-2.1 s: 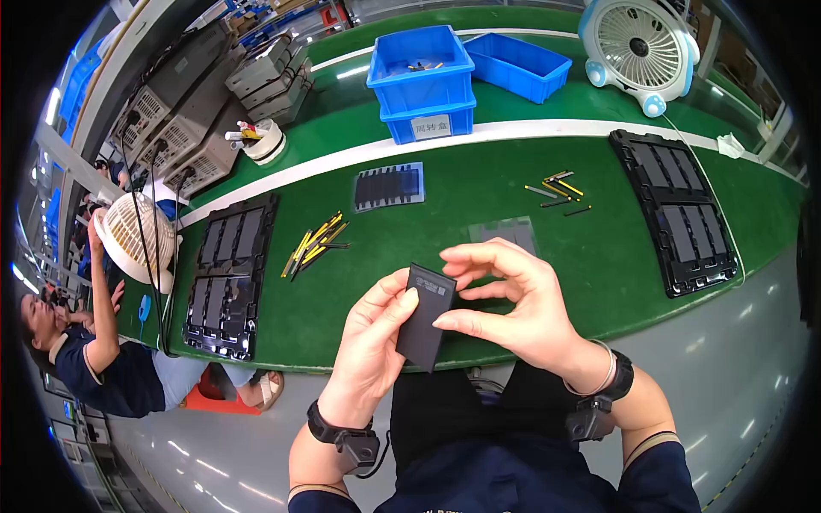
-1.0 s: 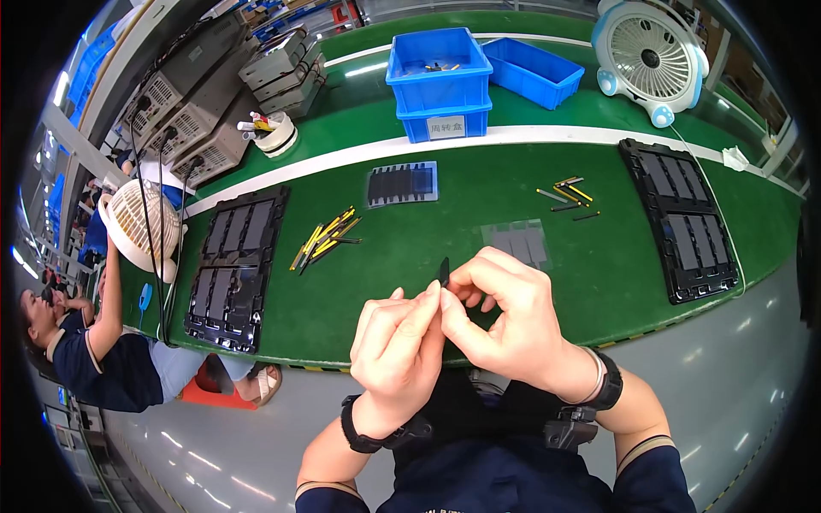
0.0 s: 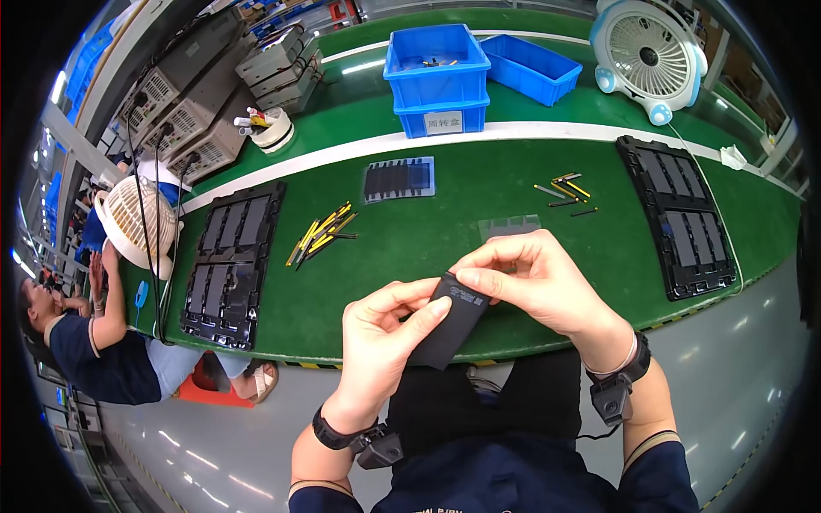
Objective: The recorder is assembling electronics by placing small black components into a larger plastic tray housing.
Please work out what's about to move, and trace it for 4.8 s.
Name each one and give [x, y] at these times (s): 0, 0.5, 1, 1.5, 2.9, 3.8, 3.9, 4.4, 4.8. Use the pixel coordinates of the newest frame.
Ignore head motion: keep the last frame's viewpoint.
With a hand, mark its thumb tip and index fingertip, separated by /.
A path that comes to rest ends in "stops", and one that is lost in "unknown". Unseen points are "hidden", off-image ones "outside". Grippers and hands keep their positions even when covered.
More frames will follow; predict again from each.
flat black rectangular battery: [449, 322] [449, 328] [447, 327] [442, 322] [432, 281] [443, 255] stops
left hand: [444, 308]/[444, 281] [451, 316]/[450, 286] [445, 310]/[448, 286] [434, 302]/[434, 278] [418, 298]/[415, 279] [404, 243]/[390, 210] [409, 236]/[402, 210] [420, 228]/[421, 215] [413, 217]/[420, 213]
right hand: [464, 276]/[453, 275] [469, 309]/[463, 294] [479, 308]/[458, 291] [472, 295]/[440, 269] [466, 290]/[439, 257] [449, 231]/[438, 220] [446, 230]/[435, 220] [445, 218]/[434, 208] [444, 226]/[436, 209]

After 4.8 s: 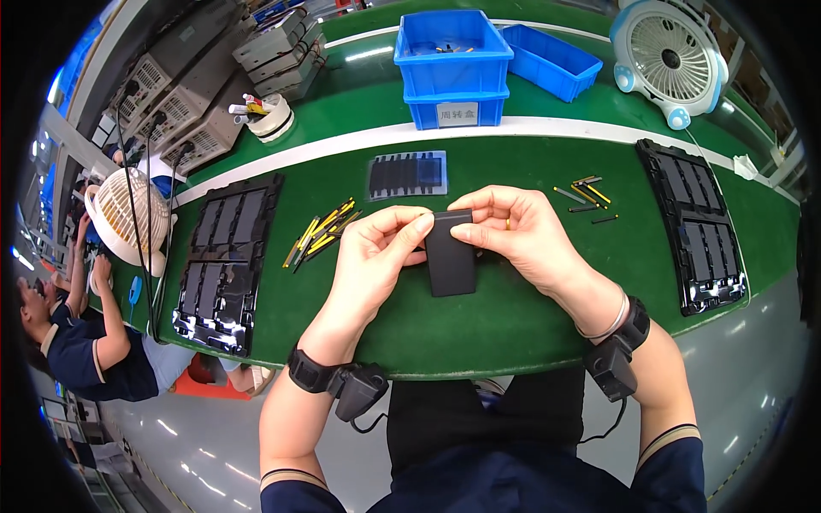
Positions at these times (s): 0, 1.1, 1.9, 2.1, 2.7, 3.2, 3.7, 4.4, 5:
flat black rectangular battery: [450, 254] [249, 276] [251, 287] [253, 312] [339, 338] [343, 341] [343, 341] [343, 341] [342, 333]
black plastic six-slot tray: [227, 260] [227, 260] [227, 260] [223, 295] [269, 333] [282, 331] [291, 324] stops
clear film sheet with dark stickers: hidden hidden [519, 341] [558, 314] [526, 235] stops
left hand: [426, 219]/[433, 214] [222, 287]/[215, 275] [212, 323]/[191, 339] [210, 354]/[211, 346] [300, 417]/[303, 399] [309, 408]/[310, 353] [301, 354]/[300, 324] [316, 332]/[297, 312] [315, 311]/[296, 300]
right hand: [459, 230]/[450, 210] [484, 207]/[482, 203] [534, 363]/[525, 356] [572, 282]/[563, 262] [381, 384]/[381, 354] [397, 392]/[390, 346] [387, 395]/[381, 348] stops

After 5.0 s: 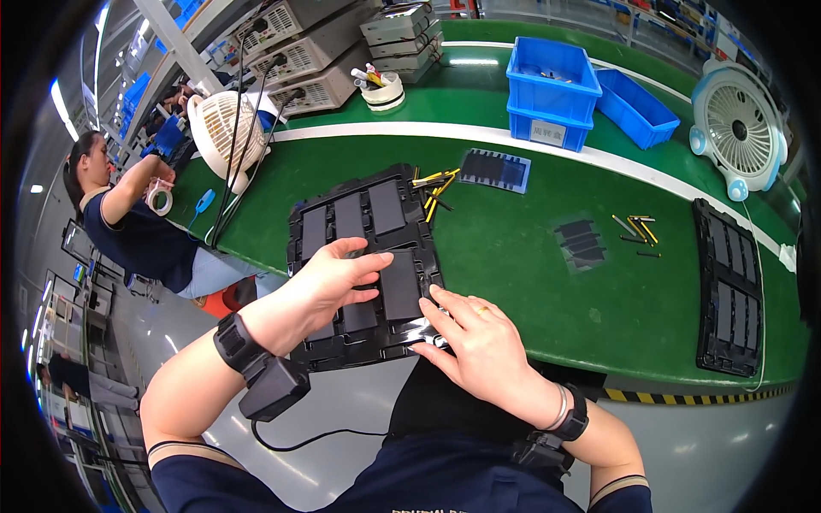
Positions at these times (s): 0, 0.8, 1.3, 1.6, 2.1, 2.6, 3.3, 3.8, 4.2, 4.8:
flat black rectangular battery: [400, 283] [404, 305] [410, 314] [411, 315] [404, 298] [402, 285] [387, 282] [543, 242] [762, 316] [753, 324]
black plastic six-slot tray: [362, 256] [362, 256] [362, 256] [362, 256] [362, 256] [360, 258] [348, 264] [456, 198] [735, 280] [715, 284]
left hand: [385, 255]/[366, 246] [399, 295]/[394, 253] [405, 302]/[401, 264] [408, 303]/[401, 267] [393, 282]/[388, 254] [365, 252]/[360, 225] [285, 330]/[296, 312] [351, 324]/[363, 272] [707, 342]/[688, 321] [629, 252]/[627, 219]
right hand: [420, 347]/[429, 305] [439, 297]/[441, 304] [445, 304]/[443, 311] [445, 308]/[445, 313] [457, 283]/[456, 272] [431, 350]/[422, 317] [414, 310]/[438, 256] [602, 290]/[601, 217] [765, 331]/[770, 307] [749, 331]/[755, 320]

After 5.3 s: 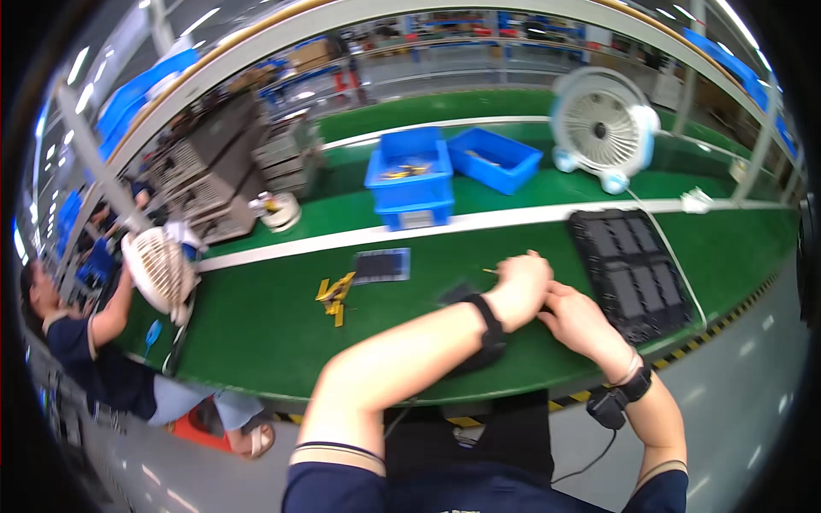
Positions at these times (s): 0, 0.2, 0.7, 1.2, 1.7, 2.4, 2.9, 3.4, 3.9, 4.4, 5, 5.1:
clear film sheet with dark stickers: [458, 295] [458, 295] [458, 295] [458, 295] [458, 295] [458, 295] [456, 303] [370, 253] [373, 262] stops
small bunch of yellow and black strips: [516, 265] [504, 266] [347, 246] hidden hidden hidden hidden hidden hidden hidden hidden hidden
large bunch of yellow and black strips: [335, 296] [335, 296] [335, 296] [335, 296] [335, 296] [331, 281] [305, 265] [305, 265] [305, 265] [321, 274] [332, 279] [335, 280]
left hand: [531, 274]/[526, 264] [531, 271]/[530, 271] [340, 260]/[339, 262] [412, 283]/[407, 280] [400, 274]/[389, 274] [359, 311]/[339, 265] [443, 326]/[436, 322] [375, 301]/[371, 290] [366, 296]/[371, 291] [328, 278]/[329, 270] [330, 285]/[329, 278] [336, 274]/[335, 264]
right hand: [542, 314]/[541, 298] [538, 297]/[536, 285] [521, 270]/[515, 256] [511, 269]/[508, 262] [414, 236]/[414, 227] [435, 284]/[437, 280] [487, 332]/[478, 316] [400, 251]/[389, 240] [401, 266]/[385, 254] [398, 286]/[373, 264] [391, 285]/[371, 235] [388, 284]/[367, 232]

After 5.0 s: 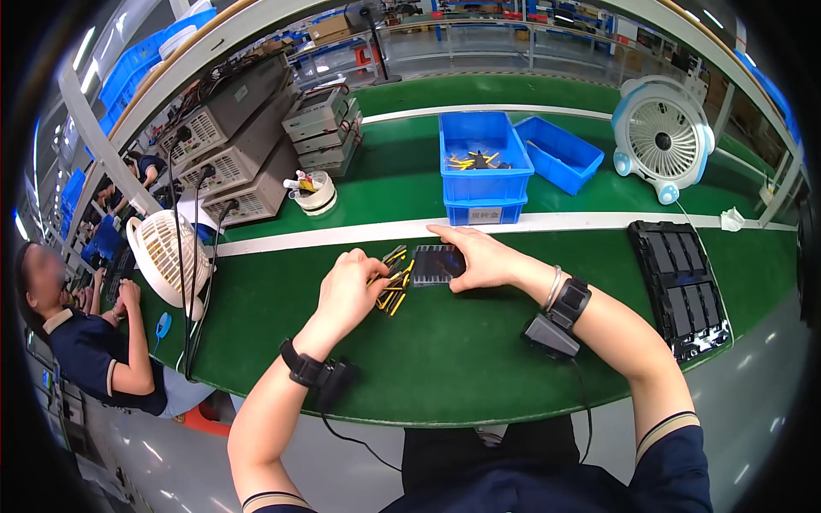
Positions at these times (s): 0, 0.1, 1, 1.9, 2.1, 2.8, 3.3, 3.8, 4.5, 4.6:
clear film sheet with dark stickers: [437, 264] [436, 265] [448, 267] [455, 268] stops
blue film sheet with black stickers: [437, 268] [438, 267] [449, 268] stops
large bunch of yellow and black strips: [394, 281] [395, 282] [382, 295] stops
blue plastic bin with yellow scraps: [485, 156] [485, 156] [485, 156] [485, 156] [477, 158] [375, 172] [395, 193] stops
left hand: [383, 283]/[381, 275] [389, 270]/[388, 258] [408, 260]/[401, 237] [411, 163]/[389, 151] [453, 171]/[431, 188] [332, 194]/[336, 203] [366, 207]/[356, 215] [363, 213]/[353, 214] [363, 232]/[363, 220] [361, 235]/[362, 221]
right hand: [452, 286]/[432, 227] [449, 285]/[429, 225] [478, 283]/[479, 231] [511, 159]/[512, 151] [501, 169]/[499, 156] [464, 193]/[495, 166] [441, 185]/[490, 154] [441, 182]/[481, 153] [497, 181]/[497, 176] [496, 180]/[500, 175]

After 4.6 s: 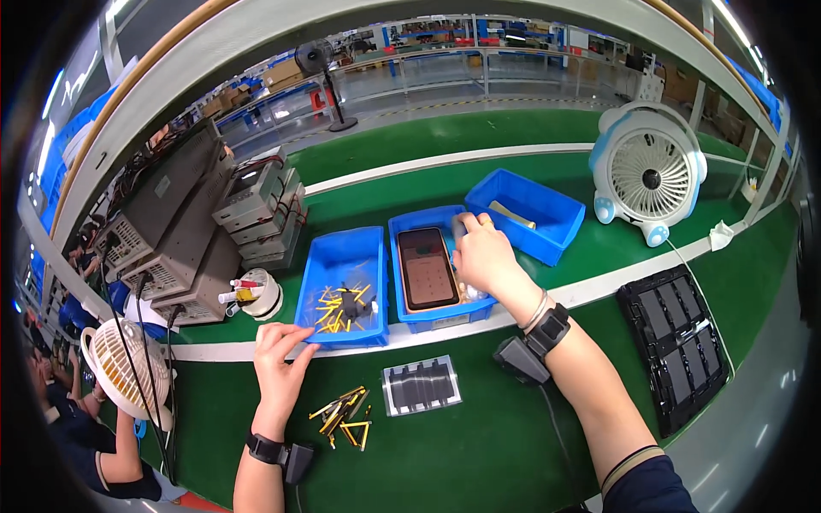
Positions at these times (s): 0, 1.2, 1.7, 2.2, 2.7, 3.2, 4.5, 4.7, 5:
blue plastic bin with yellow scraps: [344, 290] [344, 290] [344, 290] [353, 286] [353, 287] [352, 287] [460, 248] [470, 249] [493, 251]
left hand: [313, 347]/[311, 333] [298, 340]/[294, 331] [277, 333]/[278, 353] [321, 344]/[307, 310] [323, 343]/[316, 317] [325, 343]/[319, 319] [389, 302]/[384, 292] [394, 300]/[388, 288] [390, 305]/[383, 278]
right hand: [461, 256]/[465, 249] [468, 254]/[448, 246] [466, 246]/[452, 238] [428, 260]/[447, 234] [398, 306]/[442, 234] [397, 305]/[440, 237] [515, 203]/[518, 178] [532, 187]/[532, 161] [547, 181]/[547, 170]

